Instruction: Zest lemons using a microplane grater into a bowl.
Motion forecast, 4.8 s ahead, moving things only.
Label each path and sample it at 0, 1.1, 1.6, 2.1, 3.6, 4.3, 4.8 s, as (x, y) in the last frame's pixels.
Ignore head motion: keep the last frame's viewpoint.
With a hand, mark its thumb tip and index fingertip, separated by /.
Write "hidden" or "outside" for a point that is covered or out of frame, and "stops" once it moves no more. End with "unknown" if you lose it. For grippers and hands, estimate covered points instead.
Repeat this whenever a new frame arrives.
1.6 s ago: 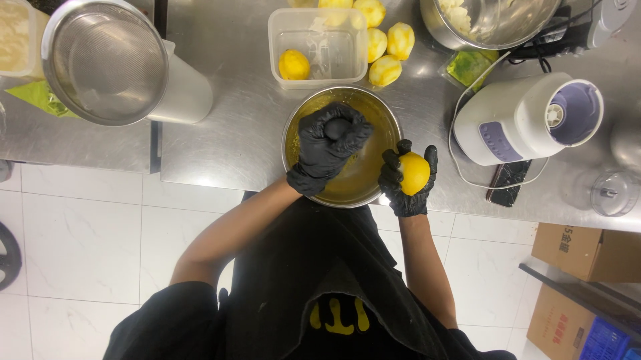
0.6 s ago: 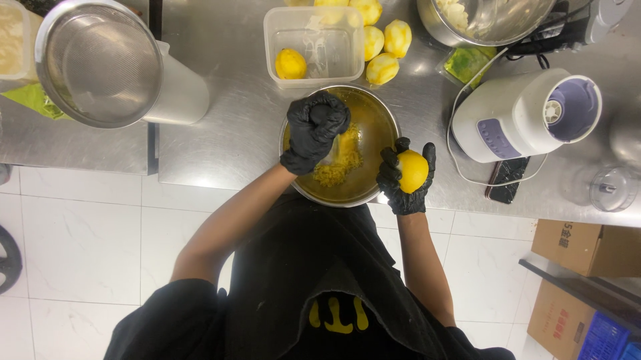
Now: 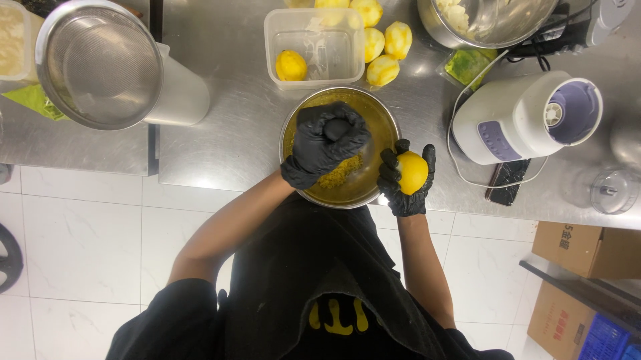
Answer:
black-handled microplane grater: (335, 135) (335, 133) (346, 134) (327, 114) (327, 104) (332, 110) (330, 103)
yellow lemon: (412, 173) (410, 171) (411, 171) (369, 154) (341, 152) (344, 167) (337, 118)
left hand: (363, 136)/(361, 129) (354, 131)/(348, 126) (369, 126)/(363, 122) (340, 57)/(334, 57) (349, 70)/(340, 81) (348, 73)/(342, 81) (345, 80)/(343, 78)
right hand: (435, 158)/(401, 136) (434, 156)/(399, 134) (433, 152)/(398, 134) (373, 154)/(370, 132) (323, 163)/(341, 129) (325, 173)/(346, 142) (322, 143)/(342, 113)

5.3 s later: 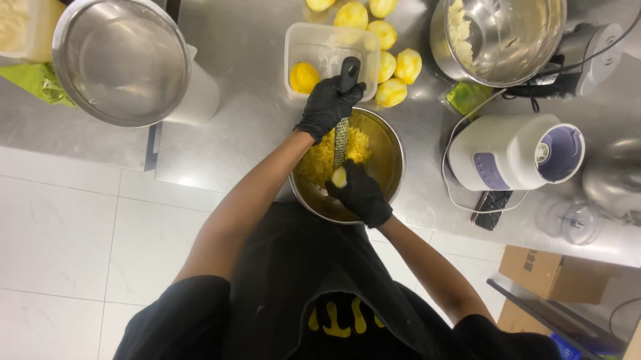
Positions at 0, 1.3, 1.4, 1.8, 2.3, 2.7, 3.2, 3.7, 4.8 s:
yellow lemon: (344, 178) (387, 168) (386, 170) (357, 146) (351, 143) (351, 157) (350, 160) (344, 176) (374, 173)
right hand: (329, 186)/(349, 156) (413, 149)/(366, 140) (411, 150)/(367, 140) (338, 154)/(365, 127) (330, 150)/(362, 124) (337, 160)/(363, 133) (332, 167)/(355, 138) (332, 174)/(349, 147) (392, 155)/(365, 148)

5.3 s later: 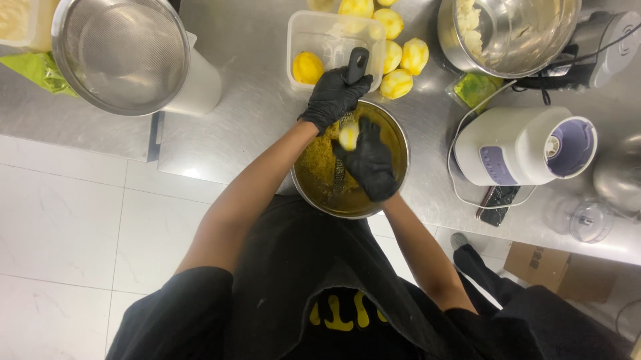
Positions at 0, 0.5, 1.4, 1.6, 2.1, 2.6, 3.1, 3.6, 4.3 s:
yellow lemon: (352, 135) (351, 164) (348, 175) (355, 127) (349, 172) (367, 161) (375, 166) (378, 161) (358, 140)
right hand: (331, 150)/(364, 117) (331, 172)/(362, 146) (338, 171)/(353, 147) (334, 147)/(370, 122) (343, 187)/(347, 161) (363, 159)/(375, 139) (398, 149)/(375, 140) (394, 127)/(375, 133) (343, 138)/(373, 116)

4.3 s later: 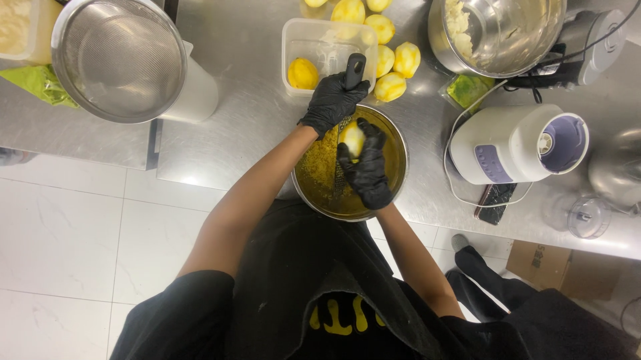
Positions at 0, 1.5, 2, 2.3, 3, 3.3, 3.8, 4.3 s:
yellow lemon: (354, 140) (343, 164) (348, 158) (353, 147) (344, 170) (341, 174) (353, 129) (351, 167)
right hand: (340, 138)/(368, 116) (328, 165)/(352, 138) (334, 157)/(350, 135) (335, 155)/(360, 126) (331, 175)/(346, 147) (326, 181)/(342, 147) (338, 149)/(353, 120) (335, 180)/(348, 153)

